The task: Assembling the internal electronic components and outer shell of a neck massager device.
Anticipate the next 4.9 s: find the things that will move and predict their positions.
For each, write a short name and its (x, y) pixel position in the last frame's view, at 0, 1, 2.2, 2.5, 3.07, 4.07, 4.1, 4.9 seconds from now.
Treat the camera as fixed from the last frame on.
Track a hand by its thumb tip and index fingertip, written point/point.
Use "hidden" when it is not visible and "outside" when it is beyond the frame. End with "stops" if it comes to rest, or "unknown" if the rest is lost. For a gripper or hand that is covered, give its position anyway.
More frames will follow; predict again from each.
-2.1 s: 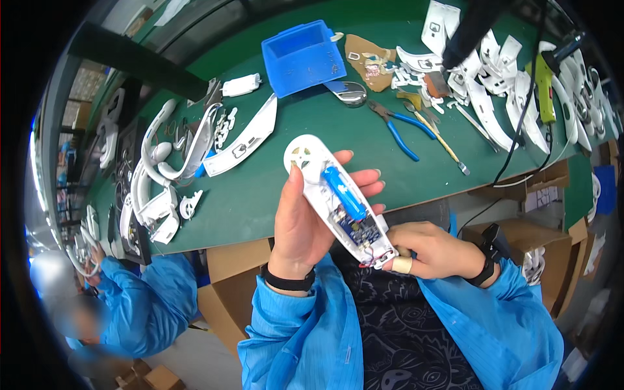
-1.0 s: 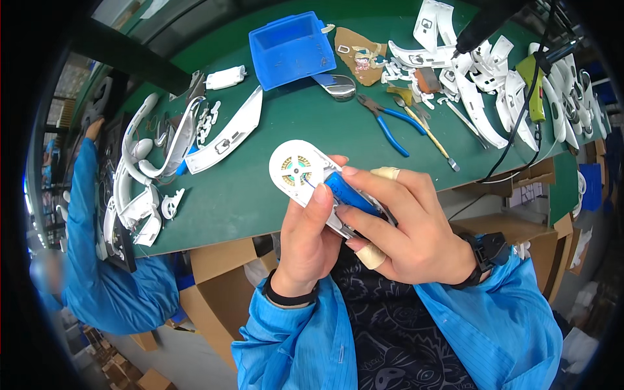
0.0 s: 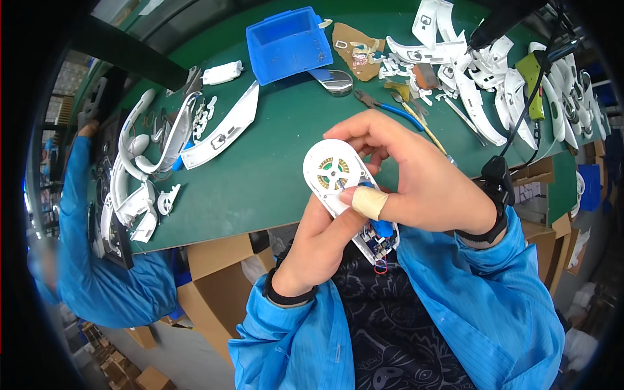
white neck massager body with circuit board and blue battery: (351, 203) (350, 202) (299, 187) (293, 185) (300, 186) (316, 186) (317, 185) (306, 184)
left hand: (363, 204)/(363, 163) (361, 202)/(362, 163) (294, 206)/(327, 138) (298, 199)/(302, 136) (315, 209)/(318, 140) (331, 212)/(334, 141) (333, 214)/(333, 140) (348, 237)/(329, 139)
right hand: (354, 195)/(330, 137) (355, 198)/(330, 140) (352, 252)/(337, 218) (356, 229)/(349, 196) (355, 232)/(354, 219) (369, 222)/(369, 209) (370, 224)/(368, 211) (357, 231)/(365, 220)

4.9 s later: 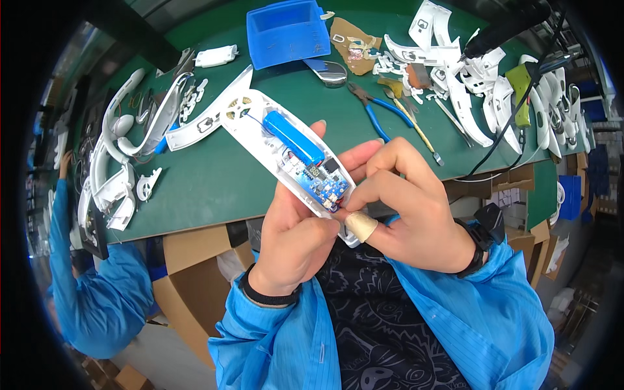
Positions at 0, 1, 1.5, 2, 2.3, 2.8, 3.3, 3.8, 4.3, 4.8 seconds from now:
white neck massager body with circuit board and blue battery: (300, 166) (312, 164) (304, 173) (309, 176) (303, 180) (315, 178) (316, 172) (313, 171) (314, 174) (320, 173)
metal tweezers: (452, 119) (452, 119) (452, 119) (460, 115) (453, 118) (454, 194) (362, 214) (358, 215) (362, 227) (360, 215)
left hand: (345, 221)/(325, 124) (342, 217)/(334, 127) (335, 208)/(312, 141) (331, 219)/(313, 144) (319, 224)/(309, 147) (280, 171)/(332, 139) (294, 167)/(342, 138) (302, 170)/(338, 137) (299, 170)/(338, 140) (310, 173)/(347, 141)
right hand: (350, 218)/(360, 206) (362, 213)/(363, 197) (432, 129)/(437, 120) (462, 129)/(460, 123) (457, 131)/(454, 116) (441, 202)/(452, 182) (371, 246)/(380, 234) (362, 244)/(365, 243) (372, 253)/(385, 253) (367, 242)/(373, 241)

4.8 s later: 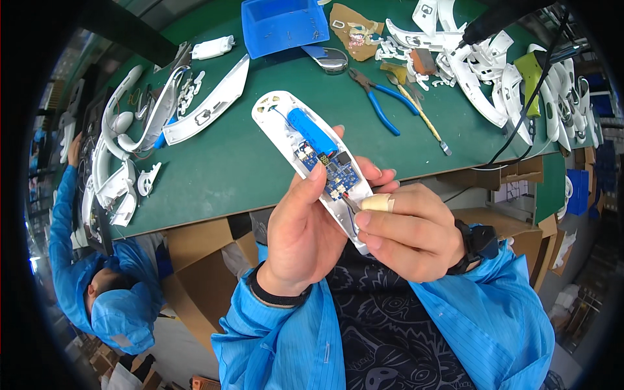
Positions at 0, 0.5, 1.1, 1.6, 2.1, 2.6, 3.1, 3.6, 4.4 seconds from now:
white neck massager body with circuit board and blue battery: (317, 164) (313, 159) (318, 160) (309, 163) (323, 171) (346, 276) (315, 245) (231, 257) (202, 210)
metal tweezers: (357, 210) (355, 222) (357, 204) (424, 209) (439, 108) (449, 115) stops
chrome end cap: (327, 58) (327, 58) (327, 58) (327, 58) (327, 58) (327, 58) (327, 58) (328, 57) (380, 91)
left hand: (305, 164)/(346, 129) (299, 156)/(338, 124) (313, 160)/(342, 128) (337, 177)/(329, 128) (355, 228)/(354, 159) (322, 309)/(346, 253) (303, 380)/(280, 255) (276, 309)/(190, 181) (226, 253)/(184, 123)
right hand: (368, 236)/(374, 236) (368, 249)/(376, 249) (368, 233)/(372, 235) (424, 223)/(445, 224) (450, 118)/(454, 102) (392, 280)/(368, 232) (405, 277)/(409, 155) (337, 78)/(345, 59) (401, 147)/(389, 69)

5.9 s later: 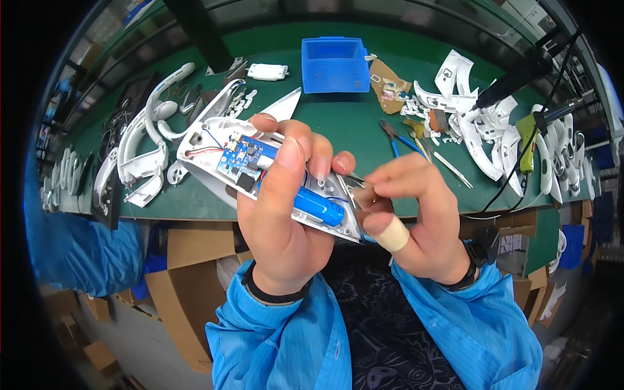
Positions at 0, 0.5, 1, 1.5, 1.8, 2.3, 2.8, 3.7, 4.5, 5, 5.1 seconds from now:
white neck massager body with circuit board and blue battery: (273, 177) (278, 191) (273, 222) (260, 240) (262, 244) (302, 234) (323, 346) (218, 242) (250, 232) (251, 235) (251, 238)
chrome end cap: (359, 203) (358, 185) (356, 205) (340, 245) (343, 246) (402, 202) (413, 268) (216, 159) (192, 213) (192, 229) (192, 231)
left hand: (278, 148)/(273, 116) (316, 188)/(281, 144) (306, 245)/(283, 186) (230, 277)/(284, 229) (229, 288)/(291, 234) (363, 300)/(349, 180) outside/(274, 318) (245, 343)/(245, 250) (208, 252)/(270, 202) (219, 264)/(272, 205) (218, 271)/(273, 207)
right hand: (362, 228)/(379, 186) (353, 179)/(361, 190) (348, 216)/(359, 208) (325, 266)/(343, 237) (324, 269)/(344, 232) (384, 212)/(395, 199) (379, 309)/(385, 270) (262, 151)/(267, 147) (297, 258)/(285, 245) (300, 255)/(294, 247) (298, 259)/(293, 249)

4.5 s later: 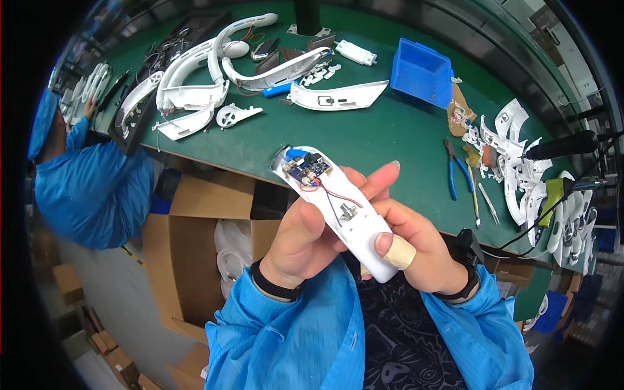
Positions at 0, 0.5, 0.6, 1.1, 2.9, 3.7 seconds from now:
white neck massager body with circuit board and blue battery: (331, 200) (332, 204) (332, 207) (261, 227) (297, 182) (390, 170)
chrome end cap: (280, 158) (274, 177) (273, 179) (194, 198) (228, 101) (350, 97)
white curved outer cover with button slot: (336, 97) (336, 97) (336, 97) (336, 97) (479, 118) (454, 137)
left hand: (286, 208)/(363, 177) (297, 225)/(366, 180) (293, 233)/(365, 182) (221, 259)/(279, 186) (322, 198)/(311, 141) (395, 190)/(413, 161)
right hand: (373, 240)/(353, 223) (377, 237)/(365, 228) (375, 241)/(363, 229) (328, 125)/(328, 101) (526, 205)/(480, 163) (523, 238)/(447, 202)

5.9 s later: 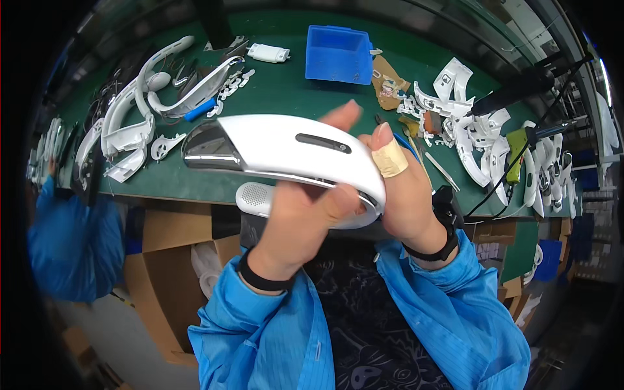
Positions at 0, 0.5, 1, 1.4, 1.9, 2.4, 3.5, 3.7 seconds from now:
white neck massager body with circuit board and blue battery: (302, 187) (302, 195) (305, 204) (308, 205) (275, 210) (317, 189) (320, 211) (318, 207)
chrome end cap: (210, 148) (211, 144) (211, 154) (217, 152) (213, 167) (234, 145) (251, 156) (261, 162)
white curved outer cover with button slot: (302, 151) (305, 151) (304, 159) (308, 160) (313, 191) (301, 205) (304, 218) (309, 216)
left hand: (339, 186)/(335, 109) (271, 168)/(292, 106) (259, 174)/(313, 122) (253, 191)/(308, 119) (302, 286)/(322, 123) (285, 170)/(261, 129) (285, 189)/(272, 150) (304, 196)/(281, 153)
right hand: (384, 123)/(340, 166) (375, 148)/(347, 188) (375, 162)/(351, 201) (377, 163)/(351, 199) (373, 197)/(367, 212) (323, 254)/(350, 222) (324, 257)/(349, 235) (322, 255)/(341, 227)

